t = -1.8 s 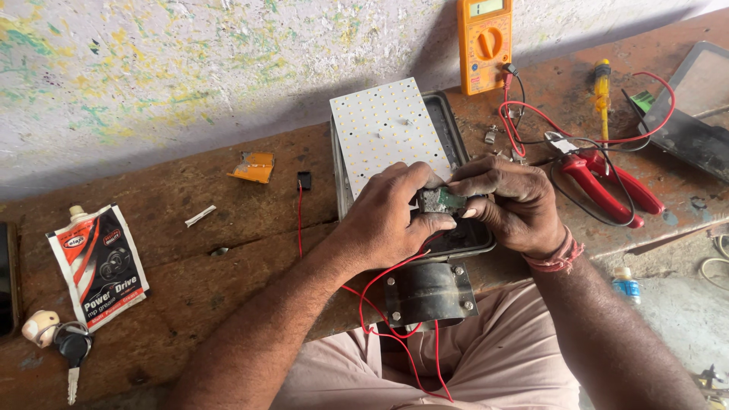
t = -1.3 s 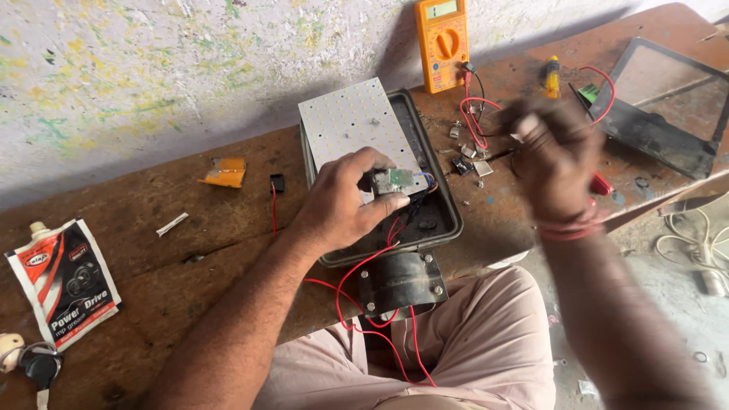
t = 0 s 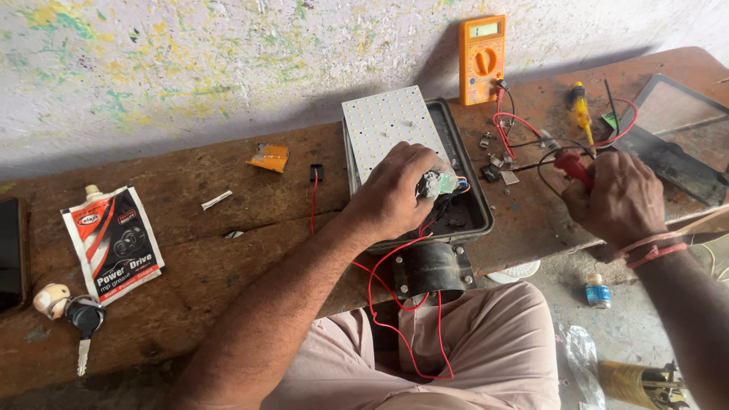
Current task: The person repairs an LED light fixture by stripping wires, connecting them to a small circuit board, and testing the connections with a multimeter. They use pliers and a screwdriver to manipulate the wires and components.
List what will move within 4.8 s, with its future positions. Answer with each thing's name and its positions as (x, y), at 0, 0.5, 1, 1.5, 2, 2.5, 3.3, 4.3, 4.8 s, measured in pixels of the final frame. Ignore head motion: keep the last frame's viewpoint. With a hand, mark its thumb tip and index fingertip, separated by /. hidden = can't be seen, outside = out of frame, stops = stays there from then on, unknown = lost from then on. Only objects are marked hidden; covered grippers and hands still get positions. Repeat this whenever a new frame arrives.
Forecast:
red-handled cutting pliers: (575, 167) (559, 172) (567, 180) (563, 174) (583, 162) (520, 183) (506, 162) (492, 163) (497, 189)
right hand: (579, 184)/(600, 179) (560, 190)/(575, 172) (647, 150)/(648, 150) (568, 192)/(580, 186) (609, 177)/(586, 174) (531, 217)/(516, 193) (544, 190)/(503, 149) (518, 187)/(509, 160) (493, 216)/(513, 208)

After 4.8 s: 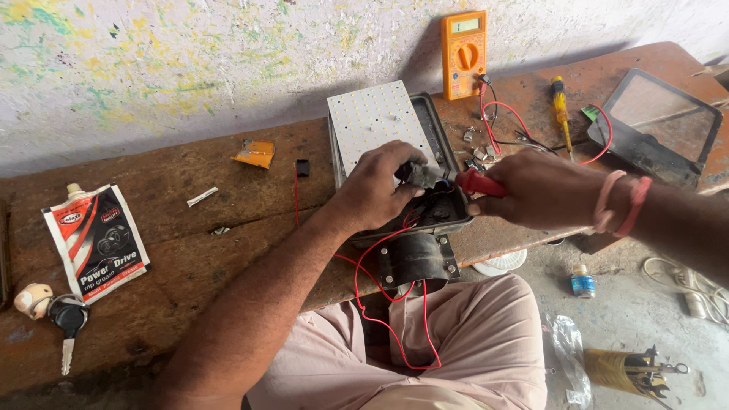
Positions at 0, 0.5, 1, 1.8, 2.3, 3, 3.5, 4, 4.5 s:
red-handled cutting pliers: (478, 183) (486, 155) (481, 156) (464, 170) (470, 185) (504, 168) (483, 178) (479, 178) (476, 178)
right hand: (476, 210)/(495, 202) (522, 172)/(498, 134) (515, 181)/(498, 141) (493, 188)/(502, 164) (504, 200)/(493, 190) (534, 202)/(501, 154) (504, 204)/(499, 164) (495, 207)/(495, 179) (495, 207)/(484, 166)

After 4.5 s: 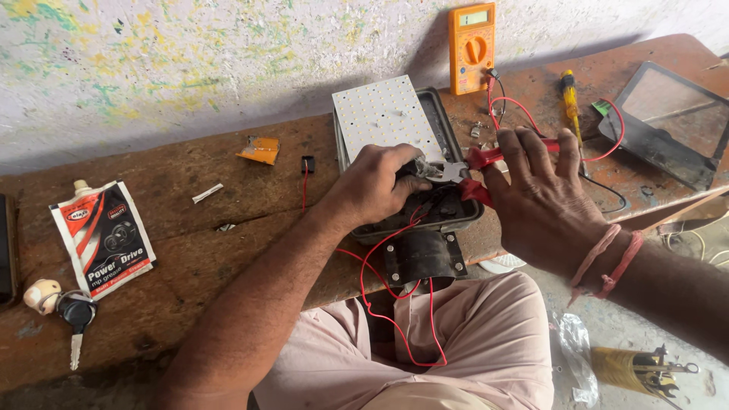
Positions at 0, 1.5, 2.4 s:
right hand: (500, 203)/(489, 161) (486, 208)/(488, 180) (497, 204)/(505, 188)

